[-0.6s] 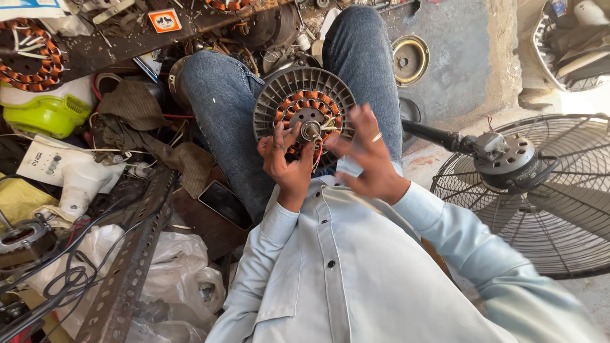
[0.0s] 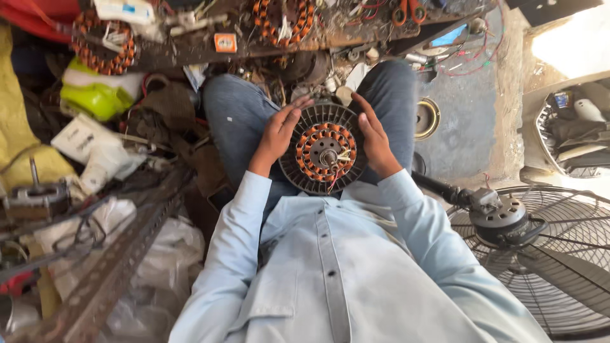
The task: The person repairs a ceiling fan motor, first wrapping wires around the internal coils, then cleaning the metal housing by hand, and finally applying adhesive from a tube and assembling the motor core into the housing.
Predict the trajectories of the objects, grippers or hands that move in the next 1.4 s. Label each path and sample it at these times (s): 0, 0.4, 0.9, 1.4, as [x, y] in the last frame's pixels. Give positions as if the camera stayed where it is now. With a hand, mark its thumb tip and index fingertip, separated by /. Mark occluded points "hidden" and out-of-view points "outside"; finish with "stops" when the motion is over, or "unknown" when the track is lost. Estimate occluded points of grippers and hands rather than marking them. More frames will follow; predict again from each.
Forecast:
copper-wound fan stator with shaft: [326, 152] [326, 167] [342, 172] [368, 128]
round ribbed metal motor housing: [324, 148] [323, 159] [336, 163] [336, 163]
left hand: [297, 112]/[306, 100] [322, 174]/[316, 150] [338, 170]/[337, 163] [335, 160]/[331, 108]
right hand: [362, 117]/[354, 100] [365, 120]/[361, 103] [394, 170]/[352, 131] [422, 141]/[358, 85]

